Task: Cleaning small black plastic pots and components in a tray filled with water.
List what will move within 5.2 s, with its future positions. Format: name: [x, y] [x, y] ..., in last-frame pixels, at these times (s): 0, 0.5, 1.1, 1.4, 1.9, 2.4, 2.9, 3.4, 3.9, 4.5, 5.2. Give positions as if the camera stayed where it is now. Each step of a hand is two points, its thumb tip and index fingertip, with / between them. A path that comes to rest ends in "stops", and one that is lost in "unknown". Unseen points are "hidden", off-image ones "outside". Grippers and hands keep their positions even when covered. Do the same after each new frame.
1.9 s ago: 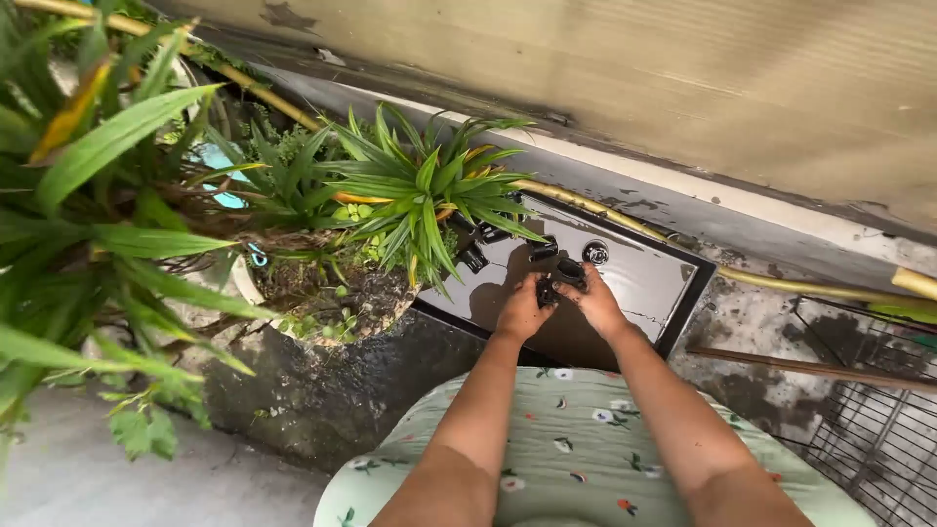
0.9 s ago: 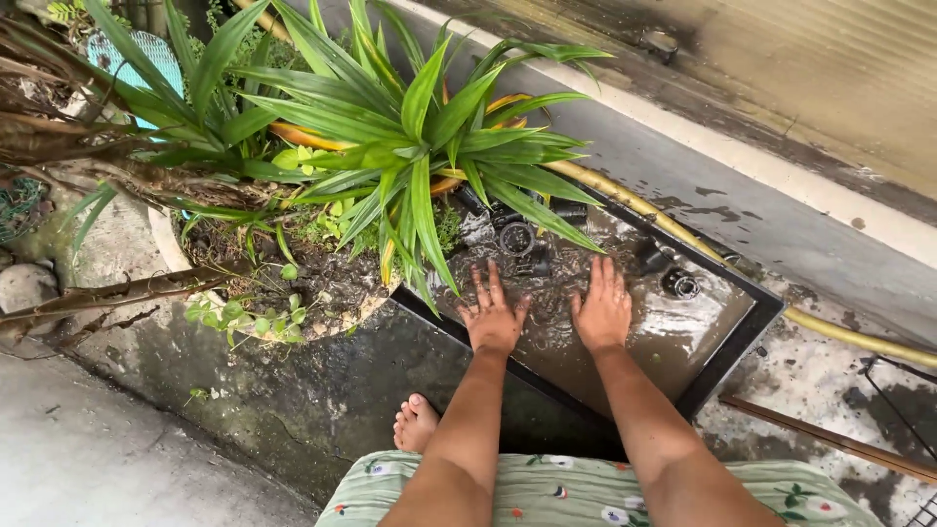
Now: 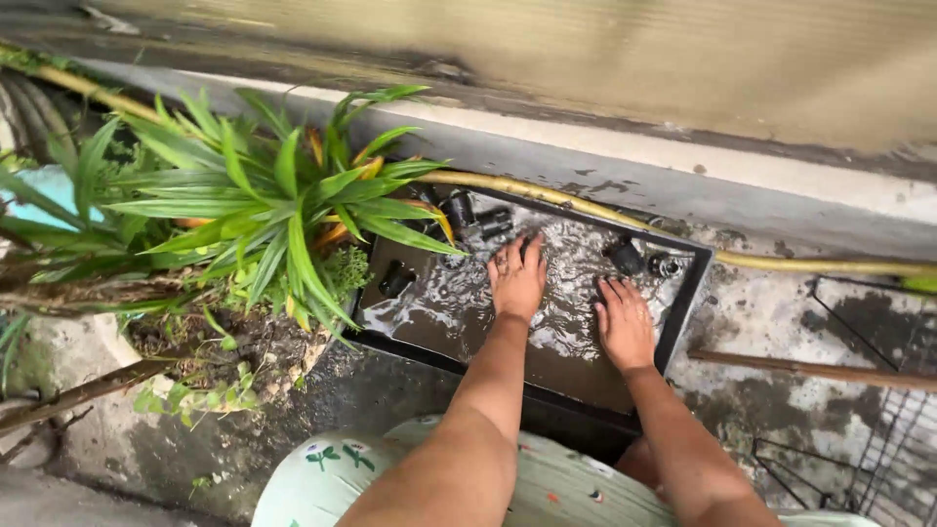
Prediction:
small black plastic net pot: hidden hidden [479, 258] [494, 252] [492, 242] [488, 245] [489, 237] [484, 227] [486, 223] [489, 232] [506, 239]
left hand: [543, 262]/[539, 237] [547, 262]/[523, 235] [488, 272]/[472, 248] [505, 253]/[480, 229] [510, 255]/[489, 229] [495, 258]/[480, 232] [497, 253]/[484, 226] [493, 225]/[476, 218] [468, 218]/[478, 228] [476, 217]/[485, 226] [508, 229]/[502, 232]
right hand: [596, 302]/[600, 278] [579, 259]/[584, 247] [533, 267]/[522, 253] [557, 238]/[580, 229] [556, 214]/[542, 235] [581, 240]/[594, 223] [571, 228]/[577, 214] [558, 218]/[554, 215] [513, 213]/[506, 208] [477, 252]/[481, 231] [581, 226]/[585, 226]

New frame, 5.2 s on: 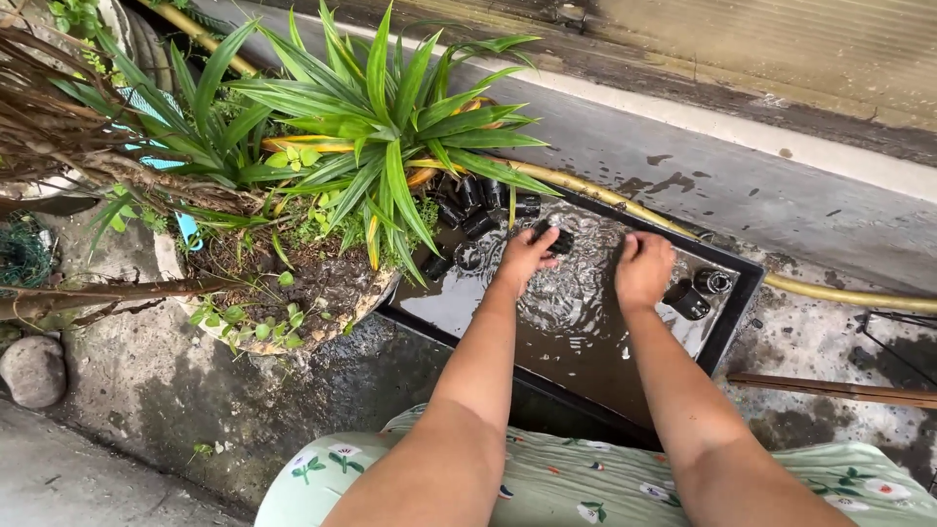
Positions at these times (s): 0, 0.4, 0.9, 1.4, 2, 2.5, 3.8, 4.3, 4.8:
small black plastic net pot: [553, 239] [535, 241] [535, 221] [547, 229] [536, 235] [553, 237] [536, 233] [562, 241] [592, 262]
left hand: [558, 227]/[548, 232] [537, 265]/[531, 251] [557, 246]/[544, 224] [566, 238]/[545, 226] [540, 218]/[531, 228] [555, 211]/[551, 229] [545, 257]/[522, 232] [583, 246]/[556, 226] [483, 269]/[492, 242]
right hand: [628, 236]/[632, 238] [603, 282]/[628, 244] [550, 222]/[544, 230] [636, 251]/[641, 250] [606, 254]/[611, 248] [548, 250]/[552, 226] [561, 219]/[550, 209] [557, 224]/[551, 223] [572, 266]/[588, 249]

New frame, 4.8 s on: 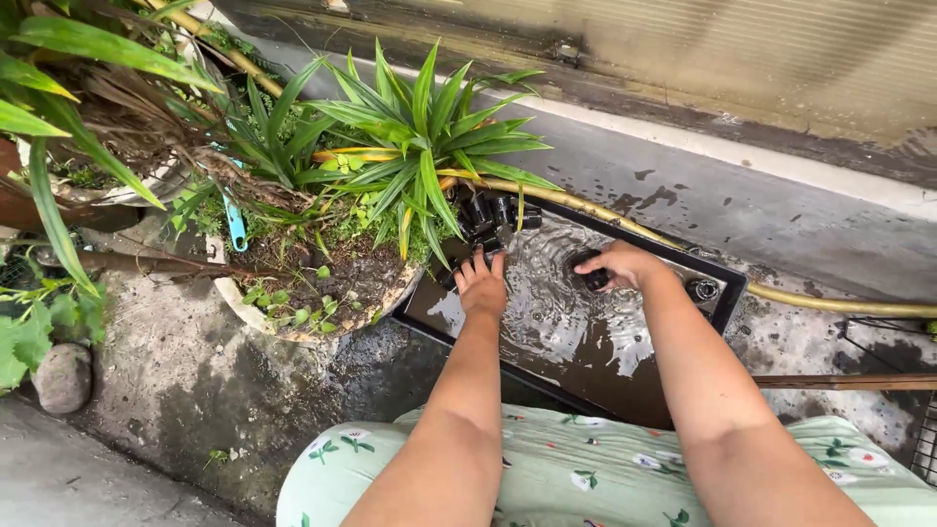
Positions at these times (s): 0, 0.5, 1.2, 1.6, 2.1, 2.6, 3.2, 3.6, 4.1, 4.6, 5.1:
small black plastic net pot: [591, 271] [567, 241] [560, 258] [607, 272] [619, 273] stops
small black plastic net pot: [489, 249] [512, 260] [524, 262] [524, 257] [533, 259] [521, 263] [523, 261] [523, 264] [524, 250] [531, 255] [530, 254]
left hand: [491, 281]/[500, 257] [530, 283]/[515, 254] [534, 284]/[521, 254] [534, 273]/[521, 246] [541, 270]/[536, 250] [530, 272]/[520, 251] [530, 272]/[525, 247] [531, 271]/[518, 254] [525, 241]/[515, 228] [533, 252]/[538, 233] [538, 257]/[526, 238]
right hand: [573, 274]/[588, 261] [559, 251]/[568, 227] [560, 270]/[565, 240] [613, 286]/[611, 261] [588, 288]/[591, 291] [571, 274]/[578, 264] [590, 296]/[582, 293] [561, 269]/[557, 257] [564, 263]/[561, 253] [549, 262]/[554, 248] [548, 257]/[553, 240]

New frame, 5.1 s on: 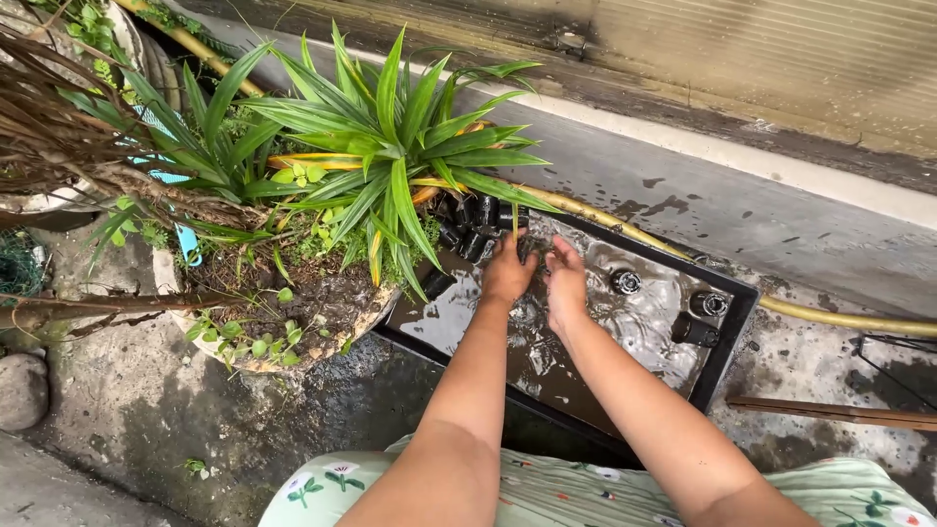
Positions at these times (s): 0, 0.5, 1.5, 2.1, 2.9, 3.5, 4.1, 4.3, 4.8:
small black plastic net pot: [529, 252] [526, 260] [521, 244] [523, 251] [591, 264] [644, 289] [640, 295] stops
small black plastic net pot: hidden hidden hidden hidden hidden hidden hidden [479, 253] [510, 257]
left hand: [538, 255]/[524, 233] [525, 242]/[520, 239] [509, 224]/[509, 245] [511, 231]/[513, 240] [589, 251]/[586, 237] [620, 268]/[615, 272] [490, 260]/[483, 230] [492, 273]/[490, 258] [512, 273]/[500, 247]
right hand: [548, 255]/[554, 236] [547, 244]/[538, 233] [562, 261]/[551, 251] [540, 251]/[535, 235] [597, 235]/[590, 246] [633, 304]/[632, 275] [560, 268]/[556, 259] [577, 283]/[594, 280] [585, 275]/[604, 269]

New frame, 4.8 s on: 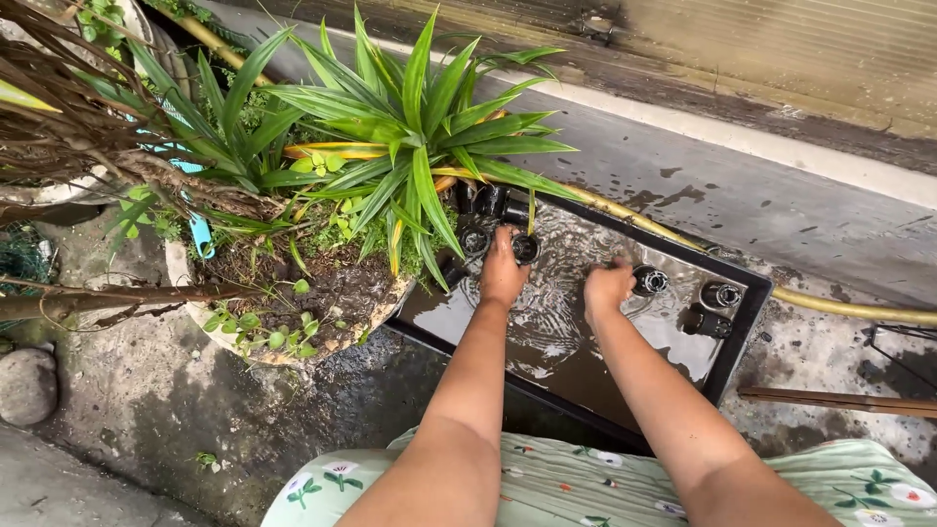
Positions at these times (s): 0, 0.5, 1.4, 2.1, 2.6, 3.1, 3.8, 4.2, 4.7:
small black plastic net pot: [523, 247] [549, 252] [512, 270] [532, 248] [536, 256] [553, 250] [534, 251] [539, 257] [597, 249]
left hand: [524, 263]/[514, 237] [552, 265]/[541, 224] [526, 276]/[502, 257] [515, 233]/[533, 246] [524, 233]/[549, 240] [542, 236]/[554, 235] [539, 253]/[522, 241] [544, 266]/[533, 244] [598, 266]/[580, 242]
right hand: [596, 266]/[615, 261] [561, 247]/[568, 240] [535, 265]/[525, 245] [557, 241]/[562, 244] [572, 311]/[569, 275] [540, 264]/[542, 247] [597, 278]/[618, 266] [587, 276]/[606, 259] [577, 266]/[592, 240]

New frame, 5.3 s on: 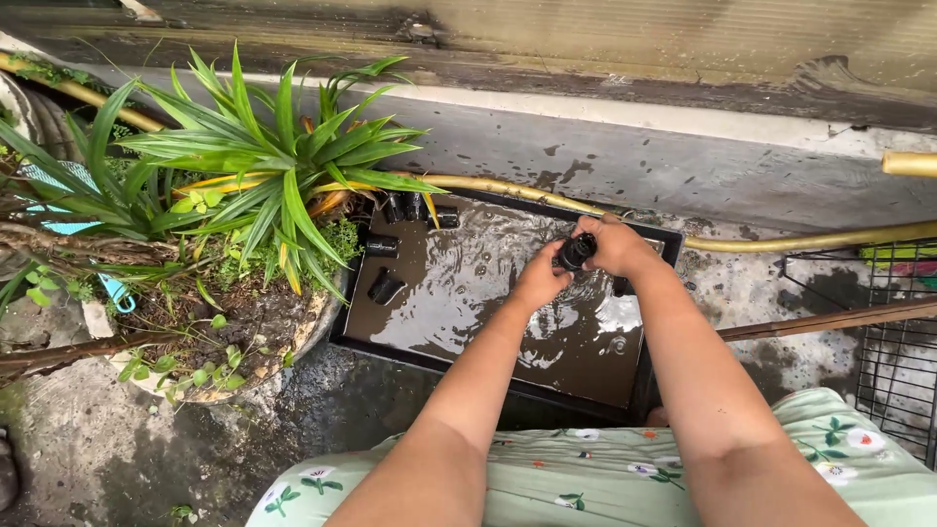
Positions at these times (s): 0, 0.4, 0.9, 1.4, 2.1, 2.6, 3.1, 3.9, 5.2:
small black plastic net pot: [575, 252] [549, 245] [537, 243] [518, 248] stops
small black plastic net pot: [442, 218] [442, 218] [442, 218] [453, 246] [442, 240] [442, 236] [462, 219] [450, 260] [446, 246]
left hand: [574, 277]/[564, 244] [551, 258]/[545, 232] [510, 249]/[509, 219] [459, 260]/[444, 240] [453, 248]/[438, 227] [453, 243]/[434, 223] [452, 218]/[478, 227] [434, 241]/[447, 256] [452, 258]/[442, 234]
right hand: [582, 265]/[576, 233] [561, 258]/[554, 232] [548, 269]/[549, 207] [534, 269]/[541, 272] [469, 244]/[459, 228] [468, 236]/[459, 225] [455, 249]/[445, 198] [498, 257]/[490, 252] [500, 274]/[525, 244]

